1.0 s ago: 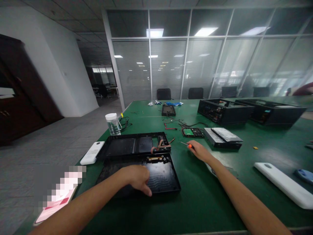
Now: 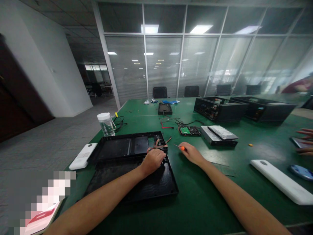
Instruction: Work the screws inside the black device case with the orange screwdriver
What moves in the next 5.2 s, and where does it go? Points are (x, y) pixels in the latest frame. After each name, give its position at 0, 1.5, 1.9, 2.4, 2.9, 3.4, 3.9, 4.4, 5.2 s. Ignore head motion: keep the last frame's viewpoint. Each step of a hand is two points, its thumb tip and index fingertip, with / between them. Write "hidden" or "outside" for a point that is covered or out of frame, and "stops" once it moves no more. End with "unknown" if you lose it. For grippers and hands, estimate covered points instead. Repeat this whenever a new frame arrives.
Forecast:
orange-handled screwdriver: (182, 148) (179, 151) (178, 152) (176, 153) (172, 151) (168, 146) stops
right hand: (182, 149)/(179, 149) (184, 144)/(185, 146) (183, 145)/(184, 147) (179, 147)/(181, 149) (173, 147)/(176, 145) (166, 137)/(169, 137) (165, 140)/(170, 140) stops

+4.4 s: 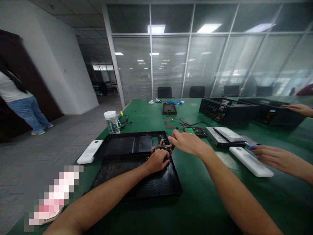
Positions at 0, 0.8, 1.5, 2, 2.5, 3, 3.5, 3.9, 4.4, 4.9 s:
orange-handled screwdriver: (173, 146) (173, 147) (173, 147) (173, 146) (173, 148) (198, 142) (206, 149) (186, 223) (186, 198) (182, 177)
black case panel with ribbon cables: (134, 145) (134, 145) (134, 145) (134, 145) (134, 145) (134, 145) (134, 145) (133, 147) (135, 149) (138, 170)
black case panel with gold strip: (138, 176) (138, 176) (138, 176) (138, 176) (138, 176) (138, 176) (138, 176) (139, 180) (143, 181) (144, 139)
left hand: (168, 162)/(169, 159) (168, 162)/(169, 158) (168, 162)/(169, 157) (168, 162)/(169, 158) (168, 162)/(169, 158) (169, 162)/(170, 160) (173, 167)/(174, 161) (151, 150)/(150, 145) (145, 155)/(149, 151) (146, 192)/(147, 190)
right hand: (169, 138)/(176, 140) (172, 139)/(175, 141) (171, 139)/(176, 140) (169, 140)/(174, 142) (170, 139)/(178, 144) (211, 140)/(205, 144) (196, 149)/(198, 156) (191, 212)/(181, 204) (196, 196)/(190, 194) (171, 161)/(170, 159)

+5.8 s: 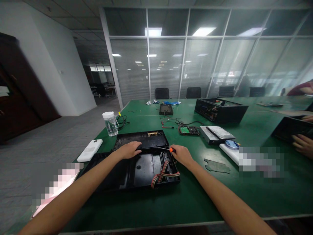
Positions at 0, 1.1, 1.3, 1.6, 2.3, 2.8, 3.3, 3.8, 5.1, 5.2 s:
orange-handled screwdriver: (171, 149) (170, 150) (171, 150) (175, 147) (179, 144) (177, 141) (173, 140) (170, 147) stops
left hand: (141, 151)/(142, 146) (154, 149)/(153, 150) (158, 151)/(158, 152) (157, 153)/(159, 152) stops
right hand: (173, 152)/(171, 150) (167, 151)/(168, 153) (169, 152)/(171, 154) (172, 148)/(175, 154) (175, 145)/(176, 152) (182, 144)/(179, 140) (175, 143)/(174, 140) (174, 144)/(174, 144) (173, 145)/(173, 146) (171, 145)/(173, 147)

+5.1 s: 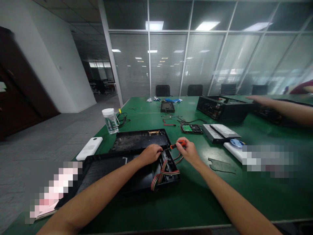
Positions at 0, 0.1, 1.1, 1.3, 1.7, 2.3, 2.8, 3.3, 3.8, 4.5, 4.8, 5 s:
orange-handled screwdriver: (174, 146) (172, 147) (167, 140) stops
right hand: (177, 144)/(177, 145) (176, 144)/(177, 146) (165, 131)/(171, 133) (164, 131)/(170, 134) (162, 131)/(171, 135) (162, 134)/(168, 134) stops

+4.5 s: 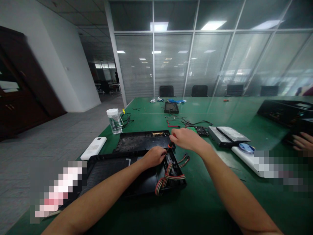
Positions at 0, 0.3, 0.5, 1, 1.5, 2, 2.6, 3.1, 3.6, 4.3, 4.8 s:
orange-handled screwdriver: (171, 144) (170, 145) (170, 144) (171, 144) (171, 144) (175, 148) (197, 156) (179, 194) (185, 201) (196, 196) (192, 165)
black case panel with ribbon cables: (134, 177) (134, 177) (134, 177) (134, 177) (134, 177) (134, 177) (134, 177) (130, 176) (135, 178) (140, 183) (139, 141)
black case panel with gold strip: (145, 141) (145, 141) (145, 141) (145, 141) (145, 141) (145, 141) (145, 141) (145, 141) (145, 141) (144, 141) (138, 173)
left hand: (165, 156)/(166, 156) (164, 156)/(166, 156) (164, 156)/(166, 156) (164, 156)/(166, 156) (164, 156)/(166, 156) (164, 156)/(167, 155) (162, 152)/(162, 152) (150, 165)/(150, 163) (155, 163)/(153, 163) (152, 151)/(153, 149) (152, 202)/(150, 201)
right hand: (171, 136)/(174, 138) (170, 137)/(172, 138) (168, 135)/(173, 137) (169, 137)/(174, 138) (170, 136)/(175, 138) (178, 147)/(179, 147) (193, 158)/(197, 161) (187, 194)/(181, 187) (194, 202)/(187, 194) (203, 199)/(197, 194) (174, 157)/(169, 151)

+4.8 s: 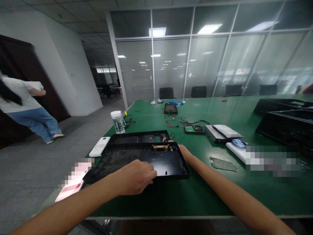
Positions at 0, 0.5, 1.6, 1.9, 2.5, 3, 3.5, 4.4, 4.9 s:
orange-handled screwdriver: (188, 158) (187, 142) (184, 141) (184, 141) (185, 140) (187, 139) (187, 140) (184, 143) (182, 144)
black case panel with gold strip: (140, 163) (142, 169) (144, 166) stops
left hand: (152, 183)/(150, 183) (151, 193)/(152, 189) (168, 156)/(169, 156) (168, 150)/(169, 151) (172, 152)/(171, 154) (172, 154)/(171, 155) (171, 153)/(170, 155) (171, 154)/(171, 151) (171, 154)/(171, 152)
right hand: (172, 151)/(167, 147) (189, 144)/(186, 142) (183, 144)/(182, 144) (183, 144)/(182, 144) (184, 143)/(183, 143) (184, 141)/(186, 144) (184, 142)/(186, 145) (190, 135)/(190, 139) (186, 138)/(187, 142)

